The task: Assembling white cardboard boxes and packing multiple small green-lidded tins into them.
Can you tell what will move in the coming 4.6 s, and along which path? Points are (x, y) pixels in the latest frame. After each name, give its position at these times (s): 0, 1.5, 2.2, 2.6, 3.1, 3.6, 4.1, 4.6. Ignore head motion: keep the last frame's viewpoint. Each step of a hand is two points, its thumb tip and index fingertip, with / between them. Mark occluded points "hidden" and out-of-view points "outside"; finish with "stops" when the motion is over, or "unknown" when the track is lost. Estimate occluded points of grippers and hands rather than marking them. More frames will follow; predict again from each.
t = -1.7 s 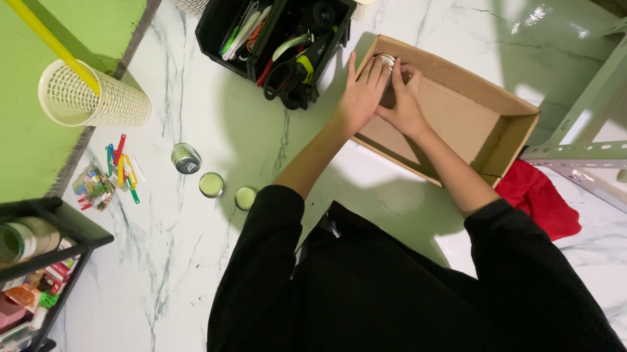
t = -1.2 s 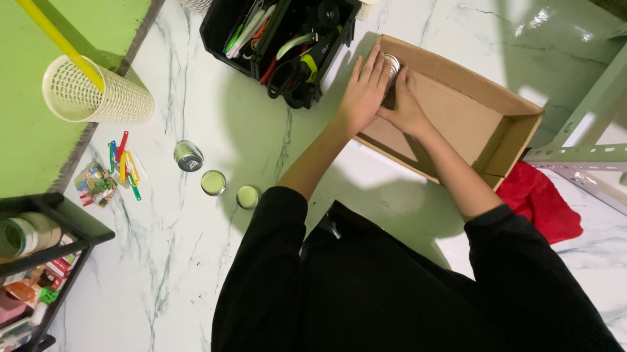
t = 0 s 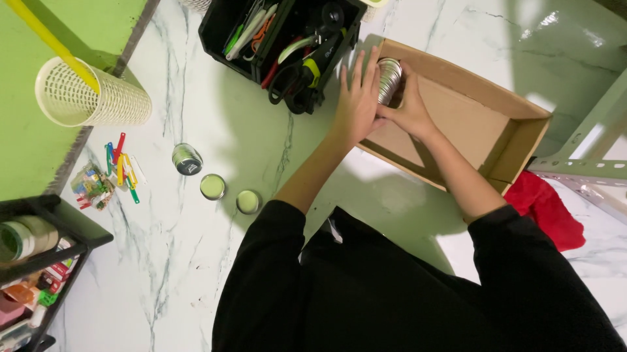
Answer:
left hand: (384, 123)/(375, 66) (383, 109)/(385, 62) (383, 99)/(388, 58) (388, 84)/(391, 59) (389, 86)/(396, 58) (391, 95)/(394, 58) (365, 83)/(376, 46) (374, 89)/(379, 49)
right hand: (373, 108)/(398, 61) (396, 86)/(396, 64) (395, 80)/(403, 75) (396, 83)/(401, 68) (397, 84)/(403, 66) (362, 113)/(399, 63) (364, 106)/(402, 60) (370, 106)/(402, 65)

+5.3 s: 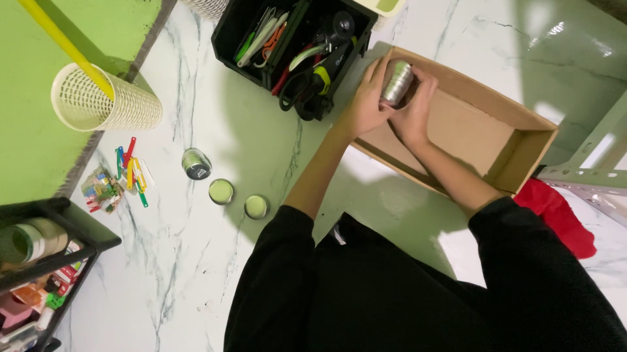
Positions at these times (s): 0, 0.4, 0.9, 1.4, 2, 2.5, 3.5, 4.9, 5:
left hand: (388, 106)/(386, 52) (380, 107)/(378, 56) (382, 110)/(385, 60) (378, 108)/(384, 63) (385, 112)/(388, 71) (382, 111)/(390, 68) (381, 108)/(378, 97) (377, 106)/(380, 92) (376, 106)/(382, 90)
right hand: (382, 100)/(415, 70) (378, 107)/(410, 66) (378, 111)/(414, 68) (379, 110)/(404, 71) (381, 114)/(409, 68) (378, 120)/(414, 68) (381, 111)/(412, 66) (388, 107)/(382, 105) (387, 109)/(381, 112)

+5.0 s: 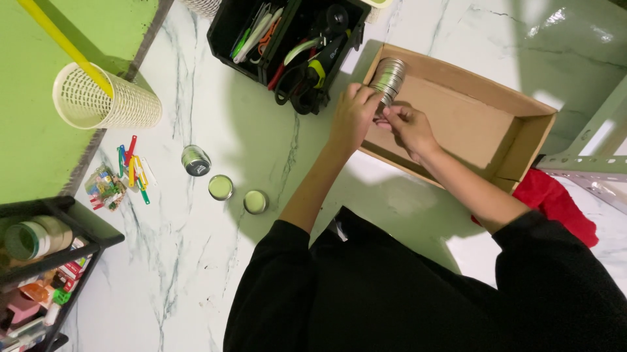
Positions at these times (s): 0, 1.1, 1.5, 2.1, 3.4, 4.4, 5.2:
left hand: (376, 108)/(381, 92) (375, 107)/(384, 81) (375, 105)/(384, 80) (370, 104)/(380, 84) (381, 92)/(396, 66) (385, 99)/(404, 61) (384, 97)/(401, 63)
right hand: (387, 110)/(382, 113) (380, 120)/(400, 87) (373, 115)/(405, 75) (370, 110)/(398, 68) (388, 96)/(397, 70) (380, 100)/(399, 74) (375, 103)/(400, 73)

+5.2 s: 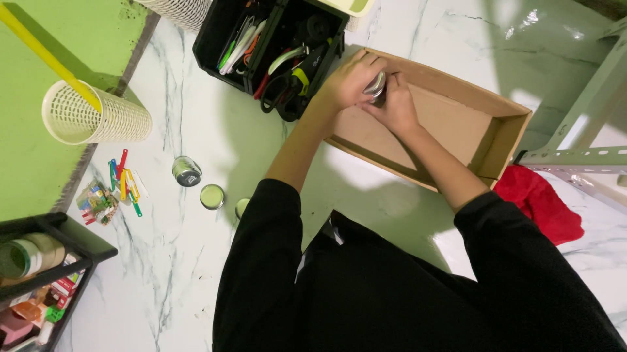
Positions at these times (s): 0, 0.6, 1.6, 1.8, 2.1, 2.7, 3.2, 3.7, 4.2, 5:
stack of silver green-lidded tins: hidden (359, 113) (370, 124) (371, 124) (373, 123) (364, 113) (362, 115) (364, 113) (366, 112) (369, 108)
left hand: (369, 100)/(384, 66) (356, 123)/(371, 98) (363, 127)/(376, 111) (369, 116)/(374, 115) (366, 118)/(372, 114) (357, 127)/(372, 98) (357, 117)/(367, 107) (357, 114)/(368, 105) (369, 107)/(373, 101) (360, 109)/(372, 95)
right hand: (361, 106)/(384, 76) (370, 97)/(383, 80) (370, 97)/(382, 76) (371, 98)/(383, 77) (375, 144)/(377, 102) (359, 132)/(377, 95) (377, 117)/(375, 96) (373, 96)/(369, 72) (381, 98)/(372, 69) (383, 100)/(388, 73)

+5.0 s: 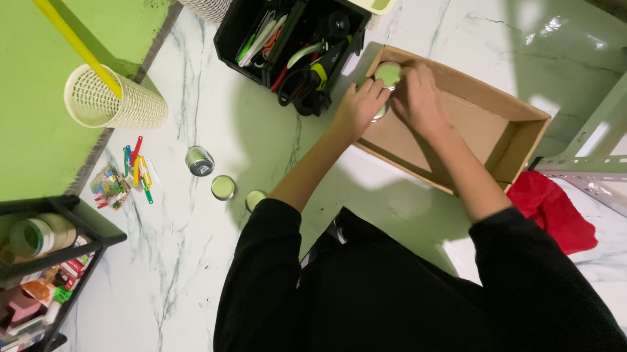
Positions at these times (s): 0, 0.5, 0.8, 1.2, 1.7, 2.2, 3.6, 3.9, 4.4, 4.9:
stack of silver green-lidded tins: (378, 109) (377, 107) (371, 106) (372, 101) (363, 99) stops
small green-lidded tin: (223, 187) (223, 187) (223, 187) (223, 187) (223, 187) (223, 187) (245, 199) (246, 198) (253, 207) (251, 206)
small green-lidded tin: (256, 201) (256, 201) (256, 201) (256, 201) (256, 201) (224, 210) (222, 185) (229, 182) (237, 196) (236, 226)
left hand: (371, 107)/(384, 93) (372, 111)/(387, 89) (369, 123)/(372, 95) (369, 121)/(356, 84) (346, 126)/(334, 99) (208, 215)/(199, 208) (240, 226)/(206, 206) (239, 214)/(216, 202) (234, 220)/(212, 208) (238, 216)/(228, 208)
right hand: (395, 99)/(402, 72) (393, 114)/(396, 108) (394, 97)/(392, 95) (379, 114)/(377, 101) (376, 125)/(382, 98) (236, 212)/(225, 201) (231, 200)/(218, 176) (237, 194)/(224, 173) (246, 203)/(231, 188) (241, 235)/(228, 217)

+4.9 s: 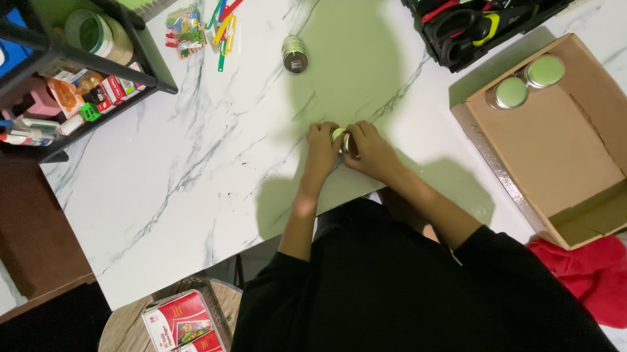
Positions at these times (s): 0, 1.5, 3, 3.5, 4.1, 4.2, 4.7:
small green-lidded tin: (338, 138) (368, 144) (546, 102) (527, 88) (525, 93) stops
small green-lidded tin: (350, 145) (379, 139) outside (567, 103) (582, 98) stops
left hand: (342, 138)/(336, 125) (376, 151)/(377, 129) (596, 86)/(595, 79) (579, 63)/(575, 59) (573, 67)/(570, 66) stops
right hand: (346, 156)/(348, 131) (382, 152)/(387, 130) (625, 120)/outside (561, 114)/(601, 89) (573, 106)/(615, 86) (568, 110)/(616, 84) (567, 109)/(621, 96)

